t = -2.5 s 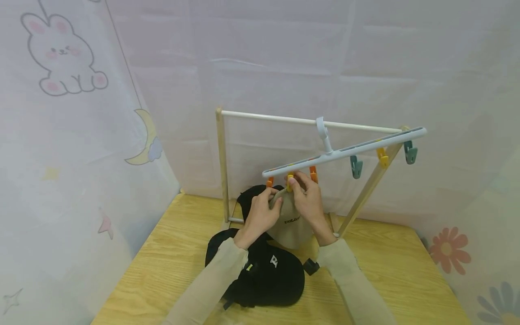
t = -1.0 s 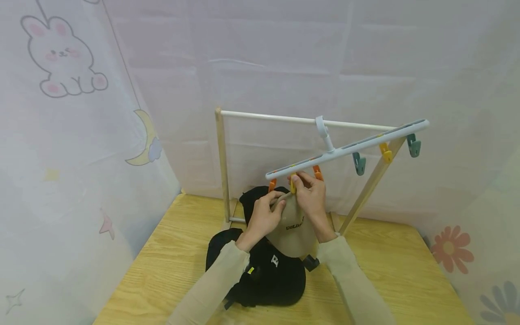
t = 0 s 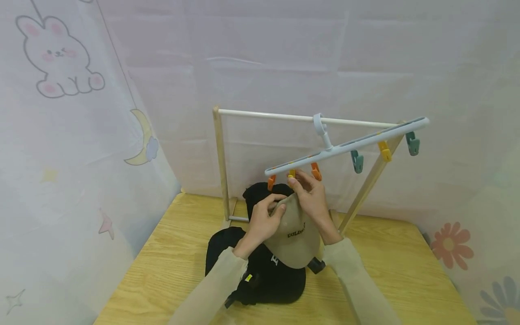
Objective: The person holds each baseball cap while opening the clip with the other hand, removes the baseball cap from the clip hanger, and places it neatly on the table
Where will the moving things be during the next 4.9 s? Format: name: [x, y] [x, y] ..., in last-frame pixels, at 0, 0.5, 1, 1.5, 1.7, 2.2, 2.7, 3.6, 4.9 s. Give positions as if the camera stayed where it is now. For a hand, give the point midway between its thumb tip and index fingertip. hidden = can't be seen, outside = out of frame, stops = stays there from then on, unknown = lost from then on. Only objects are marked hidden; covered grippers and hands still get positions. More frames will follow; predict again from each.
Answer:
beige baseball cap: [292, 233] [291, 237] [291, 238] [289, 237] [289, 238] [289, 237] [289, 238] [291, 244] [292, 251]
left hand: [293, 202] [292, 204] [290, 205] [286, 206] [285, 207] [284, 208] [284, 210] [282, 217] [280, 225]
right hand: [296, 175] [295, 176] [299, 182] [312, 198] [317, 207] [323, 228] [322, 238] [323, 242] [325, 245]

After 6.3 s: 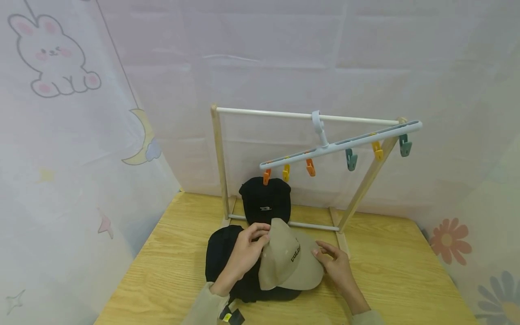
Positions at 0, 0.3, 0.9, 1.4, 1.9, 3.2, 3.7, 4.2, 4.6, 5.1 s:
beige baseball cap: [290, 255] [290, 258] [289, 259] [289, 262] [290, 264] stops
left hand: [276, 232] [275, 237] [274, 241] [274, 244] [276, 248] [266, 231] [263, 221] [260, 211] [259, 203] [257, 193]
right hand: [321, 248] [322, 249] [320, 250] [319, 252] [320, 255] [316, 242] [305, 226] [297, 210] [292, 202] [285, 193]

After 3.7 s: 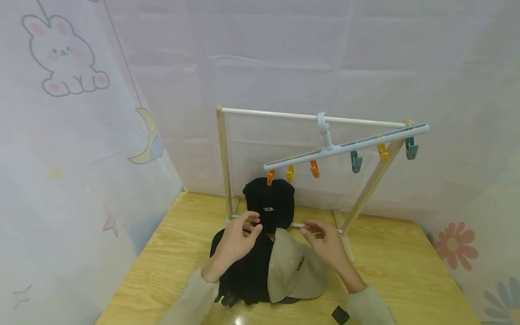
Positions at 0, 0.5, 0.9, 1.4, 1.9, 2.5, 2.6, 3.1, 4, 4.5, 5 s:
left hand: [266, 222] [263, 212] [263, 204] [260, 194] [259, 187] [262, 181] [263, 180] [267, 181] [269, 186] stops
right hand: [308, 228] [301, 211] [295, 203] [289, 194] [283, 188] [278, 183] [278, 181] [276, 176] stops

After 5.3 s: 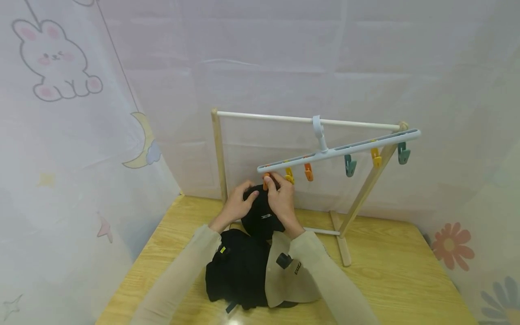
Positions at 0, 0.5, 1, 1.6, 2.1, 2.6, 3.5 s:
black baseball cap with white logo: [261, 212] [261, 212] [262, 213] [263, 211] [260, 205] [259, 201] hidden
left hand: [264, 192] [264, 194] [265, 193] [264, 189] [259, 180] [257, 173] unknown
right hand: [270, 176] [269, 171] [267, 166] [266, 165] [275, 173] [293, 191] unknown

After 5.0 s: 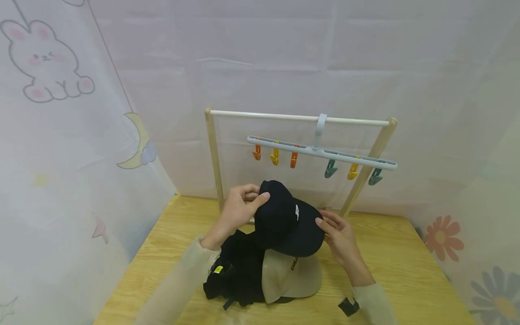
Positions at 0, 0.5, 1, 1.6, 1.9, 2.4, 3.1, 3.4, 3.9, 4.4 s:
black baseball cap with white logo: [286, 220] [301, 230] [312, 235] [315, 244] [318, 251] [319, 258] [318, 264] [317, 267] [316, 267] hidden
left hand: [274, 197] [286, 207] [297, 214] [300, 220] [302, 226] [305, 234] [304, 243] [305, 245] [301, 246] unknown
right hand: [322, 216] [336, 223] [343, 226] [346, 234] [347, 238] [346, 245] [341, 251] [339, 254] [339, 255] unknown

